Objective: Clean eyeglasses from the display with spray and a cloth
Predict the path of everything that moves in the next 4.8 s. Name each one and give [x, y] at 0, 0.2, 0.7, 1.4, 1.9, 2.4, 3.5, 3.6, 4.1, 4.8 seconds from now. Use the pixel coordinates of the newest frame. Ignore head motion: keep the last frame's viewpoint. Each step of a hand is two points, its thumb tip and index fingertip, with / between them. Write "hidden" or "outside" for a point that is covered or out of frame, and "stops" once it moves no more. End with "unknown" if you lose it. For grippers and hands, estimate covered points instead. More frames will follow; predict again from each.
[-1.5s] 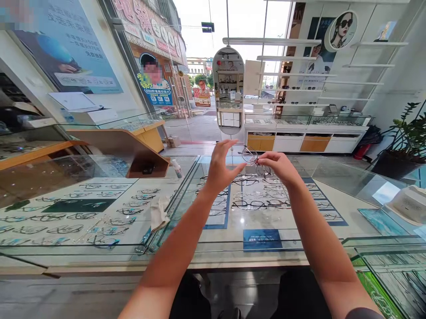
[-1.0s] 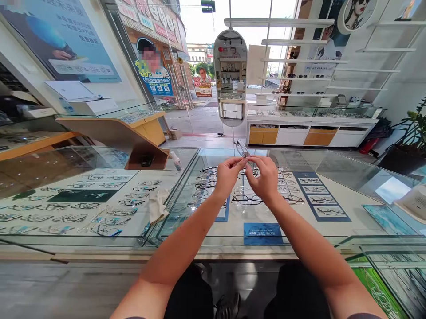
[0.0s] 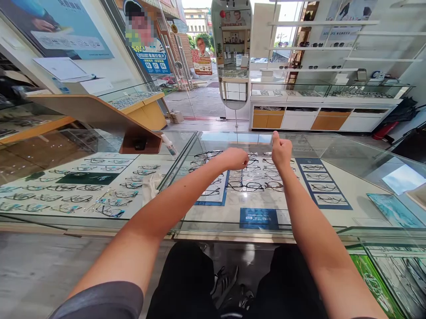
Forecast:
black round-frame eyeglasses: [254, 158] [254, 158] [250, 155] [245, 149] [230, 146] [234, 149] [213, 138] [213, 137] [225, 143] [231, 148]
left hand: [242, 169]/[244, 169] [244, 170]/[245, 169] [240, 161]/[241, 160] [243, 149]/[241, 152] [229, 146]/[230, 149] [234, 150]/[233, 153] [216, 137]/[215, 141] [216, 138]/[215, 142] [226, 146]/[226, 147] [232, 152]/[231, 153]
right hand: [274, 130]/[281, 150] [275, 130]/[281, 150] [288, 124]/[286, 147] [281, 126]/[280, 149] [249, 139]/[254, 161] [236, 151]/[240, 156] [242, 152]/[246, 153] [242, 152]/[247, 155] [231, 158]/[227, 149] [249, 146]/[254, 133]

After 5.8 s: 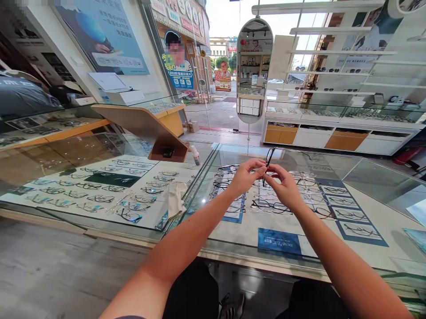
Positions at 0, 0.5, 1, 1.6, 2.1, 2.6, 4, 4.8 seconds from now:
black round-frame eyeglasses: [268, 164] [276, 161] [277, 161] [274, 161] [263, 169] [262, 168] [275, 162] [277, 161]
small white spray bottle: [195, 155] [194, 153] [194, 152] [239, 159] [247, 165] [250, 165] hidden hidden
left hand: [268, 168]/[266, 169] [213, 142]/[213, 146] [203, 155]/[195, 150] [233, 140]/[242, 164] [250, 151]/[250, 169] [254, 154]/[250, 172] unknown
right hand: [264, 174]/[262, 167] [271, 169]/[270, 164] [274, 168]/[270, 163] [273, 166]/[267, 162] [266, 173]/[256, 172] [266, 174]/[256, 172] [277, 164]/[267, 161] [279, 163]/[269, 159]

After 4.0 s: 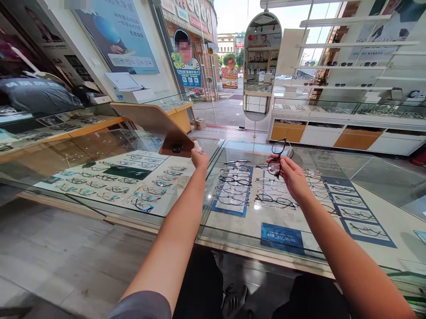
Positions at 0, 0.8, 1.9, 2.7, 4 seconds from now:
black round-frame eyeglasses: [278, 157] [281, 156] [281, 158] [283, 159] [270, 163]
right hand: [281, 159]/[270, 157] [282, 158]/[273, 155] [281, 161]/[272, 156] [281, 160]/[272, 157] [271, 164]/[262, 167]

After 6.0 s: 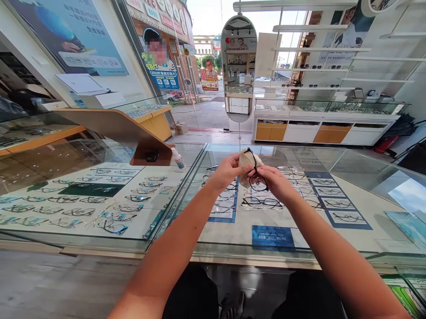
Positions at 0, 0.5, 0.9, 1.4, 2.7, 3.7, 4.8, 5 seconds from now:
black round-frame eyeglasses: [256, 171] [254, 172] [257, 173] [255, 173] [258, 172] [255, 172] [263, 158] [262, 158]
beige cleaning cloth: [248, 167] [246, 167] [250, 171] [247, 169] [247, 169] [247, 169] [256, 184] [255, 184]
left hand: [254, 167]/[253, 162] [256, 162]/[250, 166] [248, 158]/[251, 166] [256, 167]/[252, 165] [250, 165]/[252, 164] [257, 164]/[253, 164] [261, 164]/[263, 174] [264, 169]/[263, 175]
right hand: [256, 169]/[249, 175] [254, 173]/[247, 180] [257, 171]/[251, 180] [255, 172]/[248, 179] [259, 170]/[252, 178] [256, 170]/[249, 178] [266, 160]/[258, 162] [266, 160]/[258, 162]

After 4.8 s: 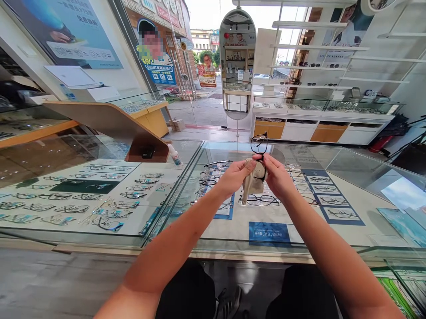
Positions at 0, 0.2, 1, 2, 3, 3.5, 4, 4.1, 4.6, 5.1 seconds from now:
black round-frame eyeglasses: [260, 155] [259, 155] [259, 154] [261, 156] [261, 155] [263, 153] [266, 152] [266, 151] [261, 159] [268, 150]
beige cleaning cloth: [252, 181] [251, 181] [254, 178] hidden [251, 175] [248, 178] [245, 179] [237, 171] [243, 166] [261, 185]
left hand: [258, 161]/[260, 171] [260, 165]/[259, 172] [265, 176]/[263, 167] unknown

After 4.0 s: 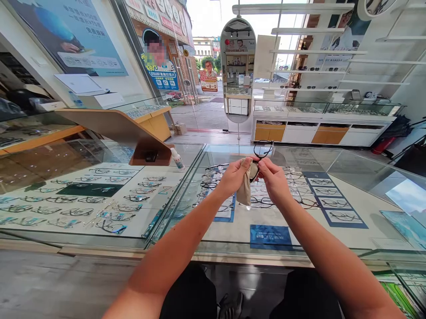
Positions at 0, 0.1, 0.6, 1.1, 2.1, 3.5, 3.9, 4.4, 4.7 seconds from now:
black round-frame eyeglasses: [265, 154] [266, 154] [261, 161] [268, 153] [271, 152] [266, 119] [264, 98] [264, 104] [269, 101]
beige cleaning cloth: [246, 182] [237, 174] [243, 168] [261, 187] hidden hidden hidden hidden hidden
left hand: [251, 156]/[255, 164] [239, 149]/[241, 158] [245, 154]/[246, 159] [261, 167]/[269, 170] [199, 156]/[199, 154] [259, 134]/[237, 104] [258, 115]/[230, 81] [258, 117]/[235, 91] [255, 117]/[238, 88]

